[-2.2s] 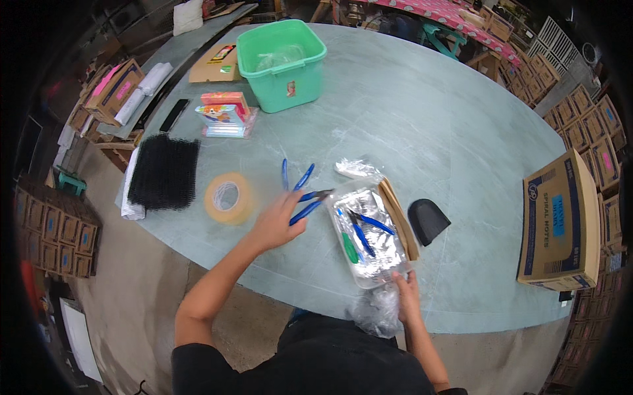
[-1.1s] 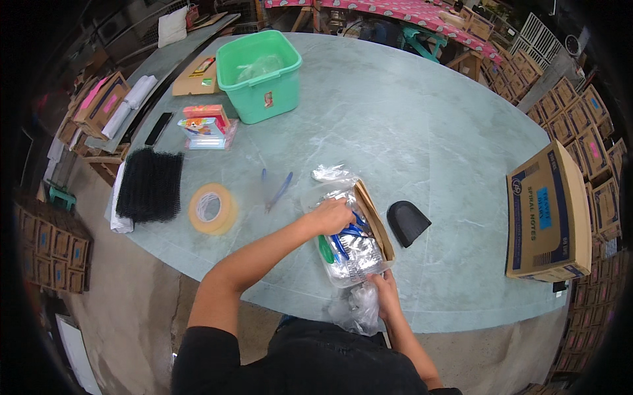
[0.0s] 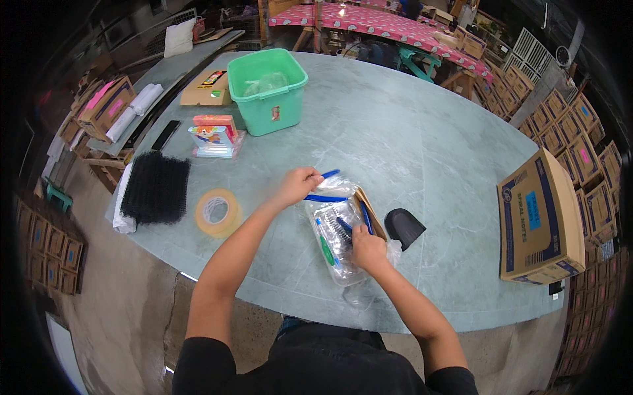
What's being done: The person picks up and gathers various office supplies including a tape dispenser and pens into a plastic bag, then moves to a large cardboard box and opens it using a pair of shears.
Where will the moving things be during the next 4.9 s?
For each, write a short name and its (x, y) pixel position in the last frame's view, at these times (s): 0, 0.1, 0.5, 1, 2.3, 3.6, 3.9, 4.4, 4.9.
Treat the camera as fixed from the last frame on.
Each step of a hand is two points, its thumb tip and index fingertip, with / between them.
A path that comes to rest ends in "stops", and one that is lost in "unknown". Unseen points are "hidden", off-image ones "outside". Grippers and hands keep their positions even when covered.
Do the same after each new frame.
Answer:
blue-handled cutters: (318, 189) (315, 183) (316, 187) (356, 222) (343, 208) (185, 112) stops
blue-handled cutters: (354, 225) (354, 230) (344, 233) (350, 240) (350, 240) (186, 125) (182, 121) stops
clear plastic tool tray: (342, 237) (342, 237) (342, 237) (342, 237) (329, 228) (187, 125) (189, 126) (176, 116) (176, 116)
crumpled translucent plastic bag: (369, 281) (369, 280) (370, 284) (443, 279) (198, 254) (92, 187) (133, 232) (196, 241) (92, 216)
few black spiral coils: (336, 227) (336, 227) (342, 210) (456, 223) (385, 212) hidden hidden (188, 90) (188, 134)
roll of packing tape: (218, 212) (218, 212) (218, 212) (218, 212) (218, 212) (218, 212) (218, 212) (230, 213) (123, 176)
left hand: (319, 179)/(319, 178) (310, 176)/(310, 173) (310, 180)/(310, 174) (366, 214)/(367, 203) (215, 235)/(212, 229) (102, 163)/(107, 165) (156, 213)/(167, 212) (217, 230)/(221, 223) (108, 200)/(113, 185)
right hand: (356, 248)/(361, 239) (356, 252)/(361, 240) (356, 240)/(358, 238) (455, 224)/(447, 228) (384, 228)/(389, 233) (210, 116)/(210, 121) (211, 114)/(215, 115) (172, 92)/(174, 102) (187, 139)/(190, 132)

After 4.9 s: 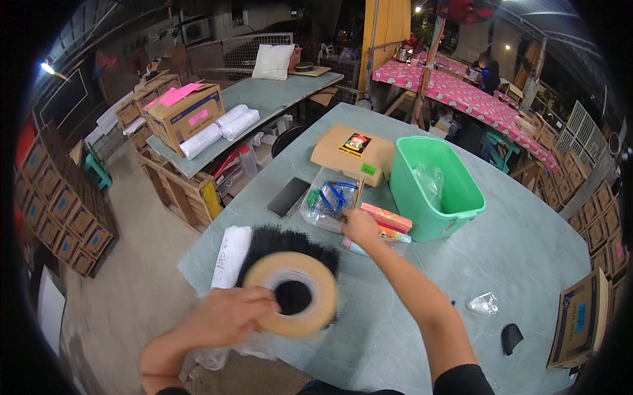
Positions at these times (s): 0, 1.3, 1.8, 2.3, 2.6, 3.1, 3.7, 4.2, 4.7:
crumpled translucent plastic bag: (229, 351) (268, 215) (275, 204) (284, 221) (235, 217) (271, 222) (283, 212) (318, 213) (271, 211)
few black spiral coils: (337, 216) (311, 210) (323, 185) (314, 180) (312, 209) (311, 238) (315, 242) (330, 239) (348, 268)
roll of packing tape: (291, 294) hidden (326, 212) (296, 203) (249, 185) (243, 208) stops
black smartphone: (289, 197) (289, 197) (289, 197) (289, 197) (289, 197) (295, 194) (314, 180) (330, 169) (325, 188)
left hand: (261, 328)/(275, 309) (283, 197)/(274, 192) (307, 208)/(307, 195) (299, 195)/(297, 191) (253, 193)/(243, 187) (289, 195)/(279, 189) (298, 190)/(284, 173) (336, 185)/(323, 159) (299, 193)/(291, 185)
right hand: (341, 226)/(344, 217) (329, 214)/(331, 206) (343, 199)/(344, 189) (341, 191)/(341, 179) (329, 215)/(330, 208) (330, 243)/(328, 237) (335, 249)/(329, 243) (352, 258)/(344, 242) (344, 272)/(347, 261)

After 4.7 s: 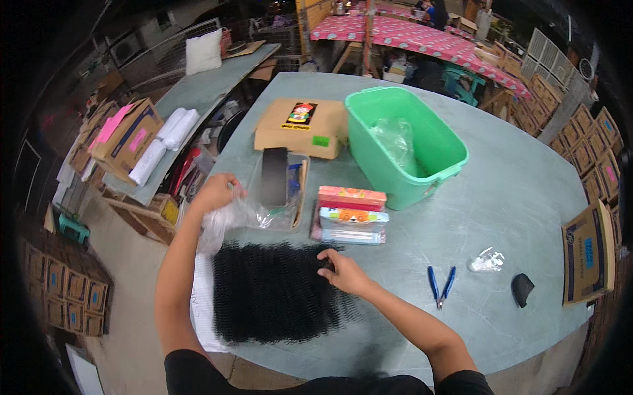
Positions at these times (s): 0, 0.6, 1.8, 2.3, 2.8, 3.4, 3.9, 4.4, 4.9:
blue-handled cutters: (440, 287) (440, 287) (444, 289) (446, 321) stops
crumpled translucent plastic bag: (226, 222) (263, 296) (409, 144) (409, 144) (409, 144) (409, 144) (417, 204) (424, 179) (463, 296)
few black spiral coils: (324, 265) (361, 256) hidden hidden hidden hidden hidden hidden hidden
small clear plastic wrapper: (487, 261) (487, 261) (483, 261) (481, 265) (524, 272) (545, 319) (517, 235) hidden hidden
pack of colorful small boxes: (350, 215) (350, 215) (350, 215) (352, 213) (454, 240) (485, 288) stops
green plastic bin: (404, 145) (404, 145) (404, 145) (404, 145) (404, 145) (391, 143) (417, 192) (436, 190) (436, 190)
crumpled clear plastic wrap: (394, 140) (394, 140) (394, 140) (394, 140) (394, 140) (400, 173) (404, 207) (424, 187) (453, 289)
left hand: (244, 197)/(234, 190) (304, 260)/(297, 243) (437, 311)/(439, 296) (345, 222)/(346, 212) (447, 254)/(459, 240) (431, 177)/(424, 150) (442, 266)/(438, 249) (153, 309)/(149, 303) (482, 293)/(490, 240)
right hand: (321, 271)/(321, 257) (372, 271)/(376, 258) (504, 275)/(507, 272) (482, 271)/(487, 266) (524, 275)/(524, 267) (558, 302)/(553, 309) (519, 236)/(513, 227) (401, 204)/(394, 185) (522, 258)/(495, 240)

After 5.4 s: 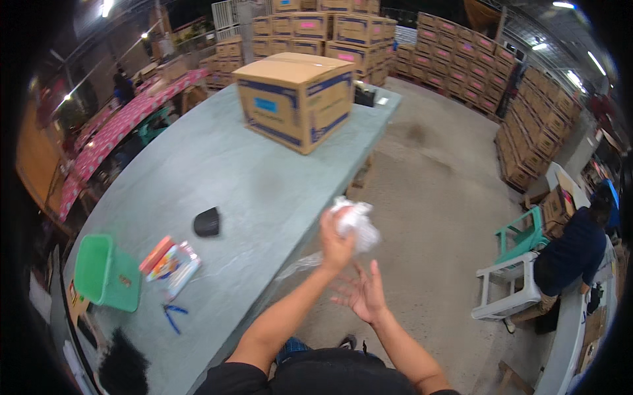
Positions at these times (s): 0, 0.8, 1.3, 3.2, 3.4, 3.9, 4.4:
crumpled translucent plastic bag: (356, 224) (427, 213) (330, 211) (320, 219) (324, 198) hidden hidden
crumpled clear plastic wrap: (358, 227) (427, 209) (331, 209) (322, 218) (325, 197) hidden hidden
left hand: (352, 232)/(346, 209) (427, 210)/(424, 210) (333, 208)/(325, 205) (300, 225)/(288, 218) (308, 206)/(296, 196) (375, 231)/(372, 225) (298, 243)/(288, 246)
right hand: (371, 261)/(353, 259) (424, 215)/(421, 215) (397, 234)/(397, 230) (336, 191)/(334, 190) (340, 178)/(337, 176) (396, 195)/(396, 197) (382, 203)/(377, 207)

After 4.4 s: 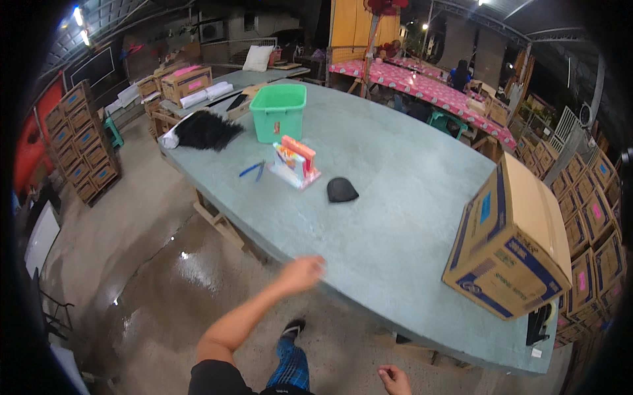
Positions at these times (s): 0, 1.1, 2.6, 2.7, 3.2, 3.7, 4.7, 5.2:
blue-handled cutters: (254, 170) (254, 198) (550, 266) (552, 266) (551, 262) (549, 264) (548, 243) (543, 266)
large cardboard box: (507, 240) (507, 240) (528, 234) (530, 234) (544, 234) (558, 238) (550, 240) (546, 239)
left hand: (322, 274)/(321, 266) (266, 203)/(258, 198) (540, 283)/(549, 267) (540, 284)/(550, 268) (543, 278)/(552, 262) (540, 280)/(548, 265) (548, 251)/(548, 226) (535, 282)/(542, 265)
right hand: (380, 372)/(380, 368) (504, 308)/(512, 295) (550, 262)/(554, 261) (551, 262)/(554, 260) (553, 262)/(557, 257) (576, 219)/(576, 205) (547, 261)/(546, 249) (547, 257)/(548, 249)

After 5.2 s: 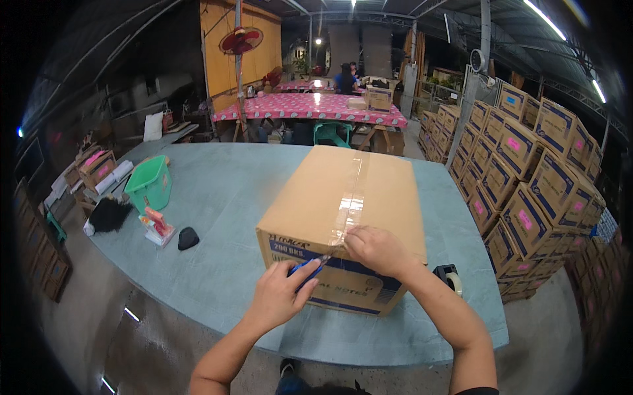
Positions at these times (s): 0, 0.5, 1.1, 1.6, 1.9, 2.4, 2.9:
blue-handled cutters: (309, 266) (318, 257) (312, 237) (321, 187) (331, 189) (316, 177) (213, 158)
large cardboard box: (344, 227) (345, 231) (344, 232) (344, 223) (343, 217) (349, 212) (331, 208)
left hand: (314, 285)/(315, 264) (323, 276)/(325, 257) (307, 253)/(304, 225) (308, 210)/(319, 179) (313, 207)/(329, 177) (305, 195)/(315, 164) (234, 167)/(215, 146)
right hand: (353, 247)/(353, 238) (355, 239)/(360, 238) (351, 237)/(356, 233) (349, 243)/(355, 240) (341, 180)/(331, 188) (330, 167)/(324, 162) (247, 128)/(253, 129)

